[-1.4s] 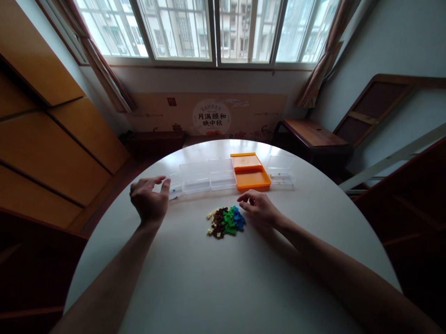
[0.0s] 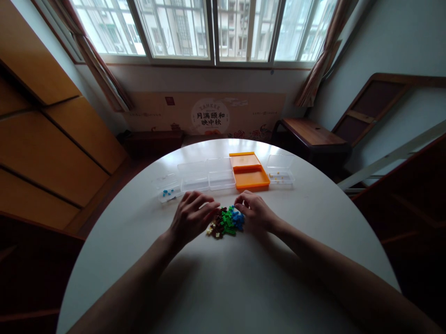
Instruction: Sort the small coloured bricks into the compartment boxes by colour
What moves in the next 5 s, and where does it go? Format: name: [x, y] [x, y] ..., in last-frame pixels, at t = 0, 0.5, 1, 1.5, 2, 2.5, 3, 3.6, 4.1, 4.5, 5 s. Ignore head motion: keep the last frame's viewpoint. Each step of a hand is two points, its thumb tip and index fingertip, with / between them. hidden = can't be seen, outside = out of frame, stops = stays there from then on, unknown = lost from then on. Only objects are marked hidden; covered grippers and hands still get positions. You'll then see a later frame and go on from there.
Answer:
small blue brick: [235, 206] [227, 210] [226, 211] [173, 182] hidden hidden hidden hidden hidden hidden hidden
small blue brick: hidden hidden hidden hidden hidden [243, 215] [232, 211] [223, 210] [175, 183] hidden hidden
left hand: [217, 210]/[219, 208] [223, 216]/[228, 211] [223, 215]/[227, 211] [174, 184]/[172, 182] [173, 184]/[170, 182] [194, 191]/[193, 190] [221, 215]/[222, 211] [218, 214]/[221, 210] [172, 183]/[170, 180] [185, 188]/[183, 184] [199, 195]/[200, 192]
right hand: [236, 205]/[236, 208] [229, 211]/[231, 215] [228, 211]/[228, 216] [238, 207]/[236, 207] [245, 205]/[240, 202] [246, 214]/[242, 215] [233, 213]/[233, 213] [231, 216]/[230, 214] [243, 202]/[242, 201] [245, 207]/[239, 205] [241, 213]/[237, 213]

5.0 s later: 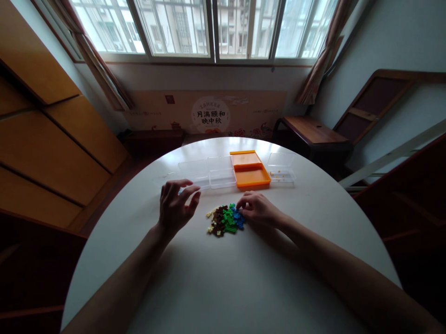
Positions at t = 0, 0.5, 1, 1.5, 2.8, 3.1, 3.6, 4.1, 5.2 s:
small blue brick: [238, 210] [236, 205] [224, 206] [222, 206] hidden hidden hidden hidden hidden
small blue brick: hidden hidden hidden hidden [233, 210] [229, 209] [228, 209] [218, 204] hidden
left hand: [198, 193]/[199, 190] [209, 202]/[210, 202] [222, 215]/[227, 213] [217, 210]/[221, 210] [215, 206]/[215, 204] [227, 215]/[225, 215] [229, 213]/[226, 216] [217, 206]/[216, 205] [181, 184]/[178, 182]
right hand: [241, 211]/[237, 211] [238, 205]/[237, 207] [227, 212]/[229, 214] [232, 211]/[230, 212] [235, 211]/[231, 211] [233, 211]/[231, 212] [232, 215]/[230, 217] [236, 206]/[235, 209] [247, 211]/[239, 210]

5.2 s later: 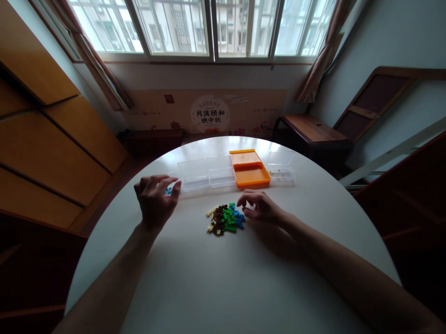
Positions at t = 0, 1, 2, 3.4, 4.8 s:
left hand: [179, 183]/[176, 181] [220, 212]/[224, 208] [218, 211]/[223, 208] [184, 185]/[183, 182] [219, 212]/[224, 211]
right hand: [246, 210]/[239, 209] [227, 211]/[226, 212] [225, 212]/[224, 211] [238, 206]/[230, 202] [224, 208]/[223, 212]

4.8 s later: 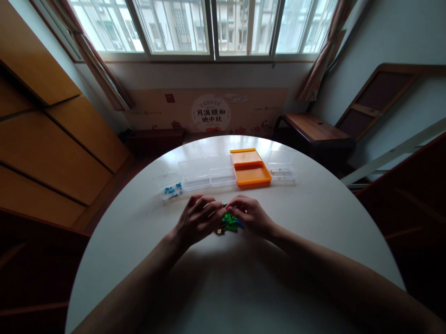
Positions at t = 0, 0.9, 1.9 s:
left hand: [223, 214]/[228, 212] [171, 181]/[171, 180] [194, 188]/[193, 187]
right hand: [228, 209]/[227, 213] [252, 220]/[245, 216] [250, 212]/[244, 216]

